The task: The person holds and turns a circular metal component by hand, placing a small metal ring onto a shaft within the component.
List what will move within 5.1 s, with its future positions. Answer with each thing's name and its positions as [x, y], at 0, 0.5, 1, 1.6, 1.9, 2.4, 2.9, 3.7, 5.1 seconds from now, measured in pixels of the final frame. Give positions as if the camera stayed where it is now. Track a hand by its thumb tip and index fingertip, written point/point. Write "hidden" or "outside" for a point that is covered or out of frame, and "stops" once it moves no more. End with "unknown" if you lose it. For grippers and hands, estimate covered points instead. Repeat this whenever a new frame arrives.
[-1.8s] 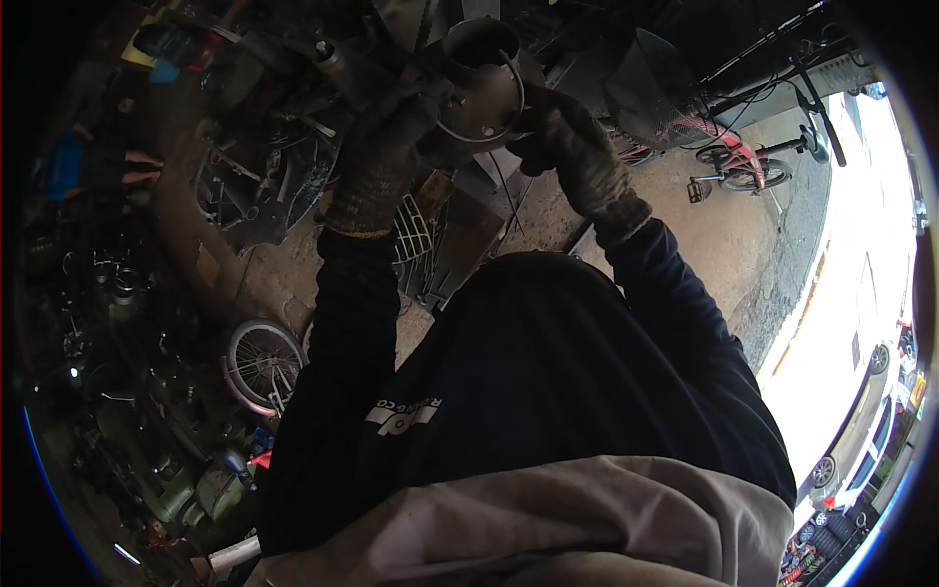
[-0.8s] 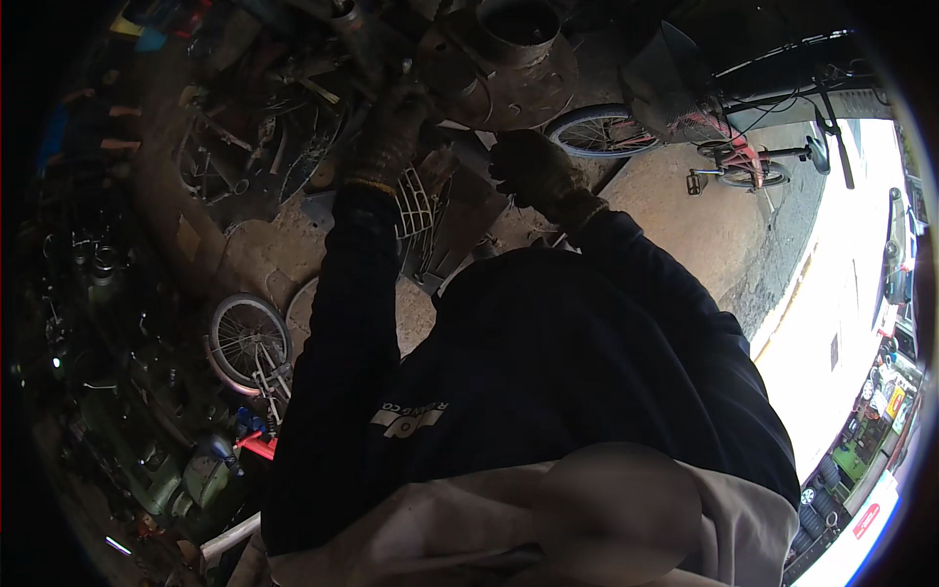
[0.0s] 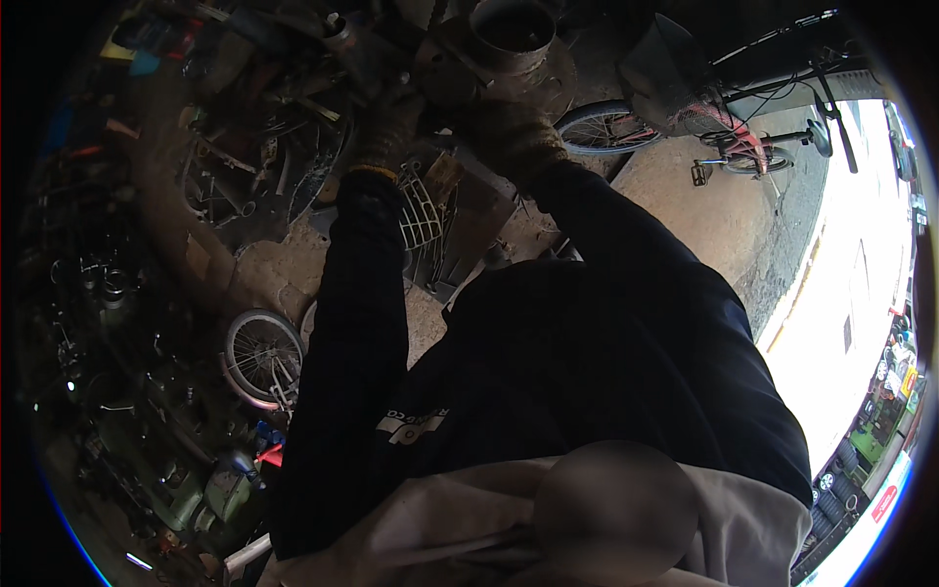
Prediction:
thin metal rod ring: hidden hidden hidden [481, 90] [473, 92] hidden hidden [492, 37] [270, 157]
left hand: [413, 103]/[424, 92] [429, 105]/[431, 94] [432, 88]/[428, 74] [440, 107]/[433, 90] [428, 103]/[423, 87] [422, 110]/[425, 98] [445, 93]/[444, 82] [428, 77]/[462, 75] [291, 186]/[292, 159]
right hand: [455, 134]/[456, 116] [453, 132]/[455, 120] [480, 111]/[481, 100] [482, 121]/[483, 121] [463, 127]/[460, 113] [455, 132]/[454, 117] [459, 125]/[461, 105] [580, 77]/[555, 56] [578, 152]/[562, 161]

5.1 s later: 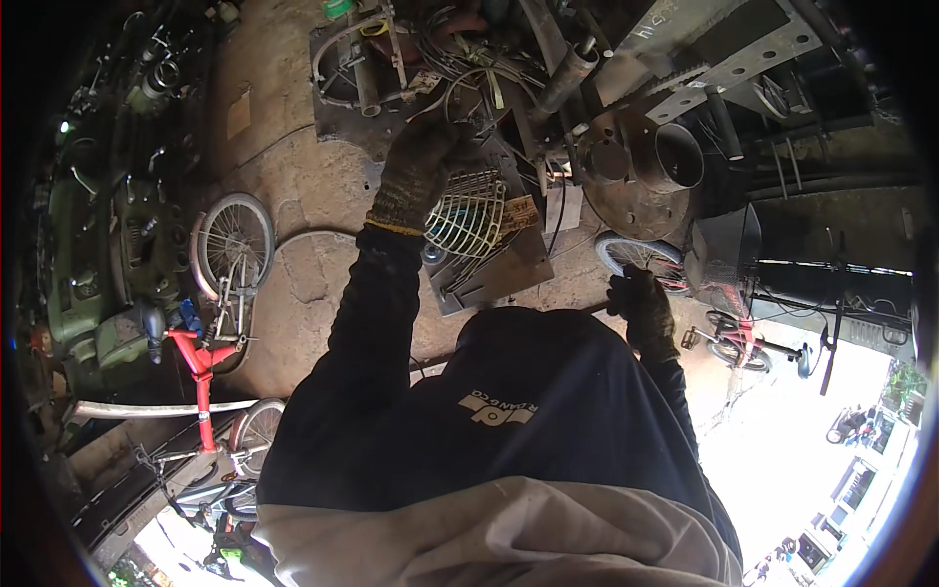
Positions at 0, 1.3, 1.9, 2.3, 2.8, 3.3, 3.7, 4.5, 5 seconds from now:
thin bendable metal rod: hidden hidden hidden hidden hidden [470, 314] [635, 268] [629, 194] [635, 196]
left hand: [449, 129]/[458, 109] [438, 218]/[439, 218] [463, 277]/[457, 270] [469, 271]/[466, 256] [457, 261]/[454, 260] [469, 325]/[465, 327] [612, 340]/[608, 339] [558, 232]/[559, 226] [590, 211]/[595, 197]
right hand: [647, 271]/[626, 269] [616, 318]/[610, 319] [617, 336]/[614, 338] [617, 359]/[615, 362] [623, 354]/[620, 359] [630, 373]/[625, 377] [605, 312]/[604, 300] [641, 227]/[638, 218] [645, 233]/[649, 221]

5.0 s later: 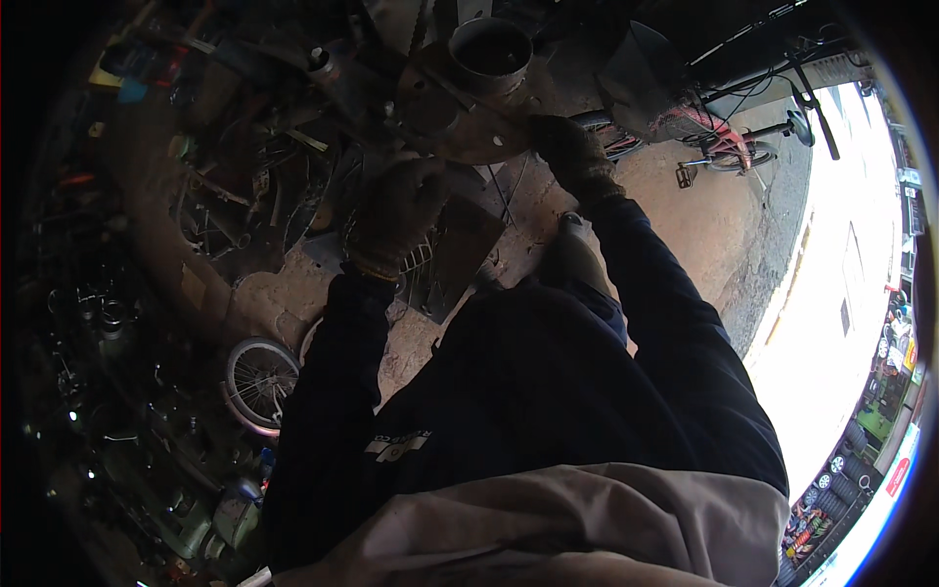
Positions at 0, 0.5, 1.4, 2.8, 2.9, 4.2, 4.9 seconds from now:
thin bendable metal rod: [499, 110] [495, 124] [524, 132] [511, 62] [512, 68] [531, 158] [510, 114]
left hand: [445, 175]/[442, 157] [489, 109]/[483, 58] [504, 119]/[503, 68] [514, 101]/[492, 82] [521, 99]/[497, 82] [505, 127]/[507, 120] [488, 117]/[492, 119]
right hand: [534, 135]/[533, 120] [519, 141]/[515, 131] [593, 107]/[585, 93] [533, 24]/[513, 12] [545, 29]/[527, 27] [573, 133]/[570, 116] [557, 109]/[539, 116]

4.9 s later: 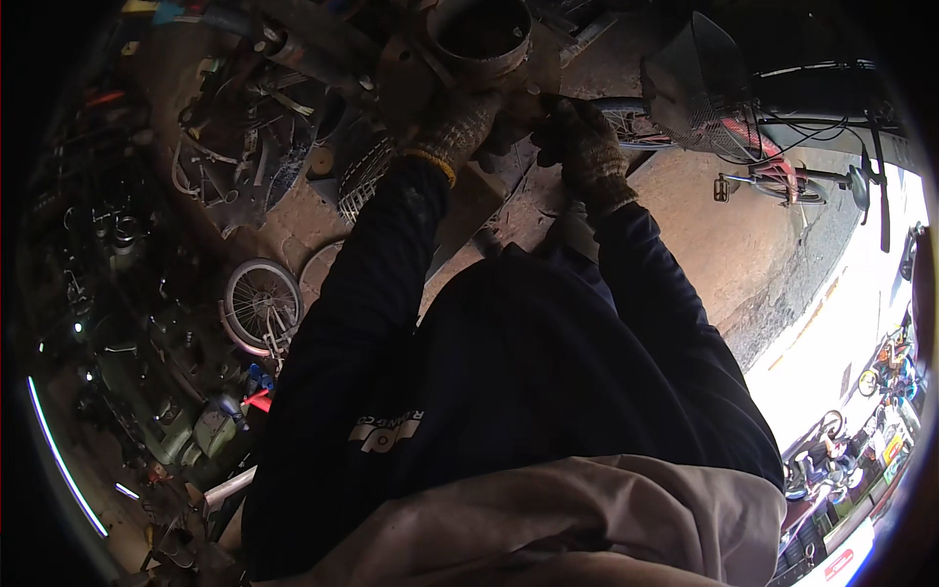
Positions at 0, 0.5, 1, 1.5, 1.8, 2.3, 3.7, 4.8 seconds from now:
thin bendable metal rod: [512, 92] [505, 96] [505, 120] [506, 113] [523, 98] hidden hidden [522, 29]
left hand: [489, 91]/[496, 92] [497, 97]/[481, 90] [482, 105]/[478, 30] [511, 124]/[499, 39] [495, 107]/[506, 44] [514, 89]/[513, 37] [515, 89]/[500, 47] [483, 65]/[464, 23]
right hand: [562, 98]/[543, 100] [547, 102]/[529, 103] [547, 102]/[538, 94] [551, 97]/[549, 85] [611, 67]/[609, 55] [591, 12]/outside [543, 8]/outside [496, 19]/outside

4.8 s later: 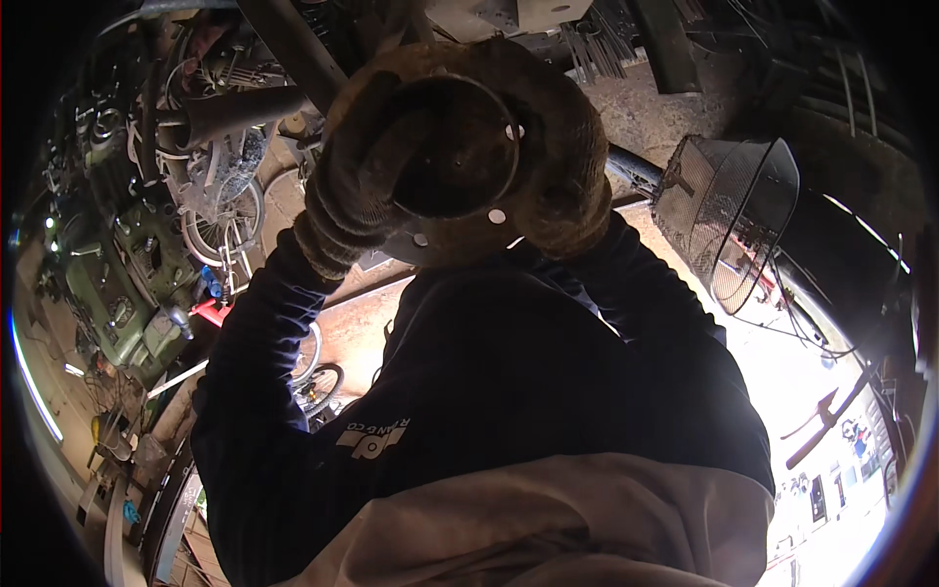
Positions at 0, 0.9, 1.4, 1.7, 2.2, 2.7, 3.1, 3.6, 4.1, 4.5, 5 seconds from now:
thin bendable metal rod: [516, 158] [513, 131] [531, 146] [557, 132] [473, 212] [402, 287] [412, 208] [416, 188] [419, 149] [413, 156] [404, 165]
left hand: [454, 167]/[444, 112] [448, 172]/[435, 132] [481, 185]/[436, 115] [337, 211]/[271, 188] [354, 279]/[339, 251] [390, 302]/[376, 287] [367, 237]/[373, 232] [369, 218]/[374, 204] [379, 183]/[383, 163] [367, 189]/[391, 178] [369, 186]/[395, 179]
right hand: [474, 156]/[489, 58] [560, 146]/[464, 27] [539, 139]/[559, 111] [525, 145]/[581, 122] [565, 191]/[584, 172] [429, 275]/[438, 248] [520, 269]/[515, 245] [500, 263]/[497, 243] [478, 239]/[505, 213] [381, 212]/[406, 137] [402, 215]/[423, 167]

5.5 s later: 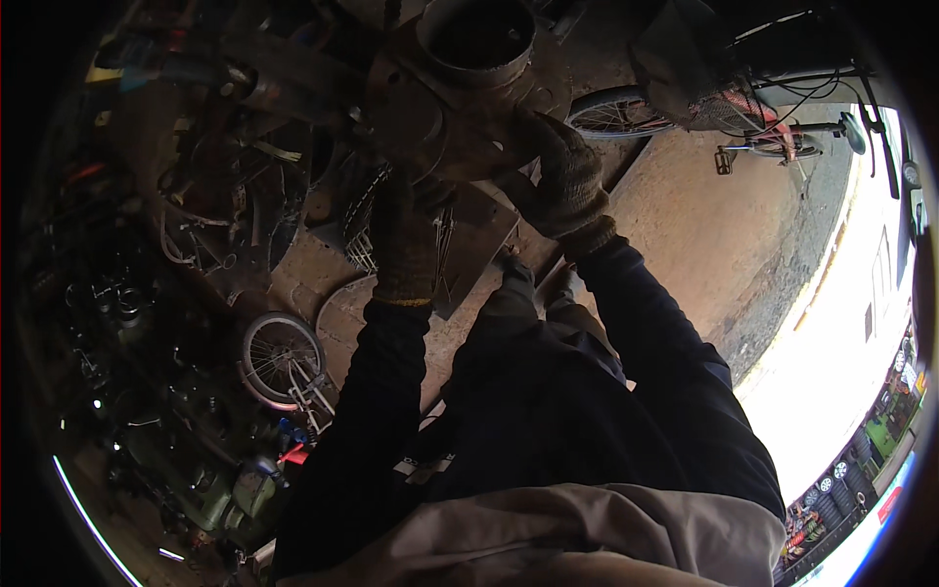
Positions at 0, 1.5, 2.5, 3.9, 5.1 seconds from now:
thin bendable metal rod: [440, 135] hidden hidden [466, 119] [455, 134]
left hand: [397, 180]/[415, 161] [402, 173]/[412, 145] [378, 157]/[393, 134] [408, 181]/[390, 160] [406, 148]/[415, 150]
right hand: [501, 172]/[525, 110] [430, 154]/[394, 111] [406, 150]/[396, 100] [479, 203]/[478, 138] [512, 175]/[496, 192]

